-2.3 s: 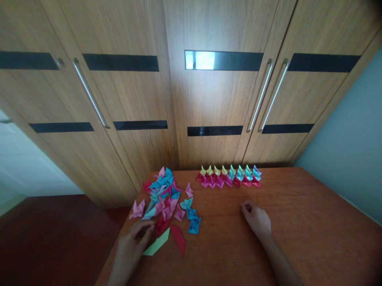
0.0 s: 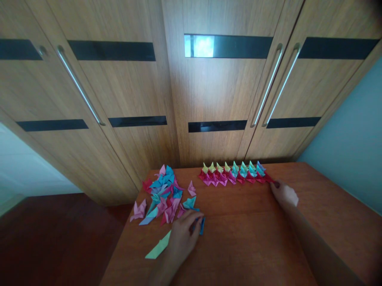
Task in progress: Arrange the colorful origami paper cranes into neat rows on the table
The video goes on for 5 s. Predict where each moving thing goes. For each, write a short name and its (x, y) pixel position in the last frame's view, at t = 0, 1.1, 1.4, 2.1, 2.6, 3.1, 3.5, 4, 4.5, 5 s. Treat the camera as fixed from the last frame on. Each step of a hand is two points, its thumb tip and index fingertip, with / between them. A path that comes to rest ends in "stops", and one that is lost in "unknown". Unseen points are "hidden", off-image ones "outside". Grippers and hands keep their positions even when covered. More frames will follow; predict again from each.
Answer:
blue origami crane: (202, 226) (202, 226) (202, 226) (201, 229) (204, 231) (215, 216) (216, 216) (275, 190) (271, 186) (268, 184)
left hand: (200, 220)/(205, 218) (190, 219)/(194, 215) (194, 232)/(197, 224) (190, 234)/(197, 229) (192, 231)/(200, 225) (204, 214)/(211, 210) (204, 216)/(210, 210) (204, 220)/(212, 215) stops
right hand: (271, 183)/(273, 184) (235, 202)/(234, 205) (232, 204)/(231, 207) (232, 205)/(231, 208) (232, 204)/(231, 207) (228, 209)/(224, 209) (223, 213)/(224, 216) (279, 196)/(281, 197) (274, 192)/(276, 194) (272, 189)/(274, 190)

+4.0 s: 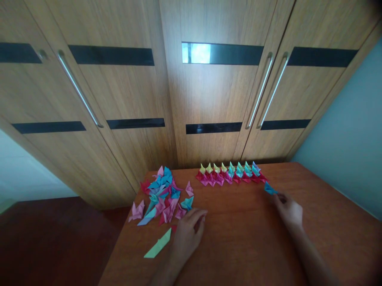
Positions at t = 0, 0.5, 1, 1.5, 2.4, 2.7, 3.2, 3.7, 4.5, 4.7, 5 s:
blue origami crane: (269, 189) (265, 186) stops
blue origami crane: (194, 213) (194, 213) (194, 213) (194, 213) (201, 217) (203, 218) (206, 213) (214, 223) (258, 188) (256, 186) (256, 184)
left hand: (202, 218)/(209, 214) (201, 218)/(208, 214) (200, 218)/(207, 213) (184, 207)/(189, 200) (193, 217)/(201, 215) (196, 220)/(203, 218) (197, 216)/(203, 214) (206, 223)/(213, 220) stops
right hand: (274, 195)/(275, 196) (269, 191)/(271, 193) (267, 189)/(269, 190) (256, 195)/(256, 196) (247, 200)/(246, 202) (247, 200)/(246, 202) (235, 208)/(233, 207) (220, 225)/(218, 226) (262, 195)/(264, 195) (259, 191)/(263, 192) (258, 189)/(261, 190)

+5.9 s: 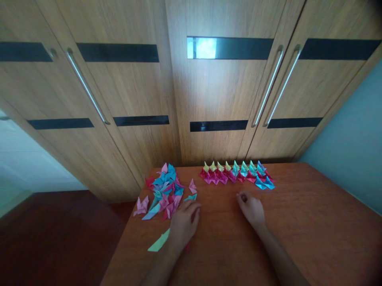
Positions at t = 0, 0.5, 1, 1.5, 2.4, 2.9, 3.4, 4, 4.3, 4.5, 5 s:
blue origami crane: (179, 191) (181, 191) (185, 188) (220, 214) (248, 191) (250, 187) stops
left hand: (195, 210)/(201, 206) (181, 192)/(181, 190) (180, 193)/(182, 192) (210, 215)/(216, 216) (208, 219)/(216, 214) (208, 220)/(216, 216) (208, 221)/(216, 218) (209, 222)/(217, 220) (209, 222)/(217, 220) (209, 221)/(217, 220) (180, 198)/(184, 191)
right hand: (240, 195)/(240, 199) (236, 199)/(236, 203) (236, 199)/(237, 203) (234, 201)/(234, 206) (253, 197)/(252, 196) (254, 192)/(256, 191) (253, 188)/(256, 189) (252, 188)/(255, 189) (252, 188)/(255, 190) (253, 190)/(255, 192) (233, 201)/(234, 206)

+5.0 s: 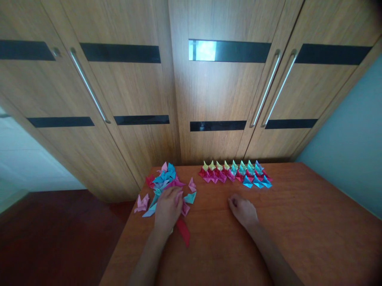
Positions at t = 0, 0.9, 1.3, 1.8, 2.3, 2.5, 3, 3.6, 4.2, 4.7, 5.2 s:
light teal origami crane: (190, 198) (190, 198) (190, 198) (190, 198) (190, 198) (190, 198) (190, 198) (190, 198) (190, 198) (204, 199) (217, 208)
left hand: (180, 195)/(184, 189) (174, 207)/(177, 195) (169, 194)/(170, 187) (162, 191)/(165, 190) (160, 195)/(163, 190) (167, 193)/(170, 187) (173, 172)/(173, 163) (179, 186)/(180, 183) (194, 204)/(197, 198) (196, 203)/(202, 202) (209, 213)/(213, 212)
right hand: (232, 199)/(233, 204) (231, 200)/(232, 205) (231, 200)/(233, 205) (231, 201)/(233, 205) (231, 201)/(233, 206) (231, 201)/(233, 206) (231, 201)/(232, 205) (231, 201)/(232, 205) (231, 201)/(232, 205) (231, 201)/(232, 205) (227, 205)/(223, 205)

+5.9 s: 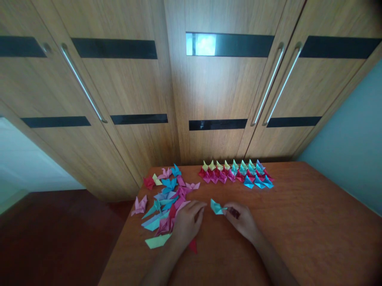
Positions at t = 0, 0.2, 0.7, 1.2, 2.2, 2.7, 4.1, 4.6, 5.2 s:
light teal origami crane: (217, 207) (234, 192) (240, 187) (239, 183) stops
pink origami crane: (193, 186) (193, 186) (193, 186) (193, 186) (196, 186) (195, 187) (232, 182) stops
left hand: (201, 210)/(208, 207) (200, 211)/(207, 208) (202, 214)/(210, 211) (202, 216)/(210, 213) (192, 185)/(192, 186) (189, 188)/(191, 189) (231, 191)/(234, 189) stops
right hand: (224, 210)/(223, 211) (239, 199)/(239, 199) (244, 192)/(246, 191) (242, 188)/(244, 188) (233, 198)/(234, 203) (233, 198)/(234, 203) (239, 202)/(239, 208) stops

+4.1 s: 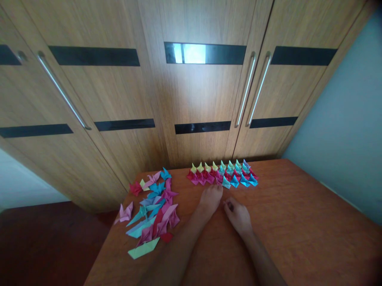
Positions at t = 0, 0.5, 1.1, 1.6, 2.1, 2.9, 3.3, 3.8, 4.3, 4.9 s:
pink origami crane: (146, 235) (146, 235) (146, 235) (146, 235) (146, 235) (147, 240) (151, 231) (210, 194) (209, 185) (208, 186)
flat light green folded paper: (144, 249) (144, 249) (144, 249) (144, 249) (144, 249) (146, 256) stops
left hand: (217, 192)/(220, 190) (218, 192)/(220, 189) (218, 192)/(221, 188) (173, 221)/(178, 213) (138, 251)/(143, 239) (137, 254)/(144, 245) (144, 242)/(146, 238) (207, 200)/(210, 200) (207, 191)/(211, 190) (200, 211)/(204, 204)
right hand: (225, 203)/(226, 208) (225, 204)/(225, 208) (225, 203)/(225, 209) (220, 206)/(221, 212) stops

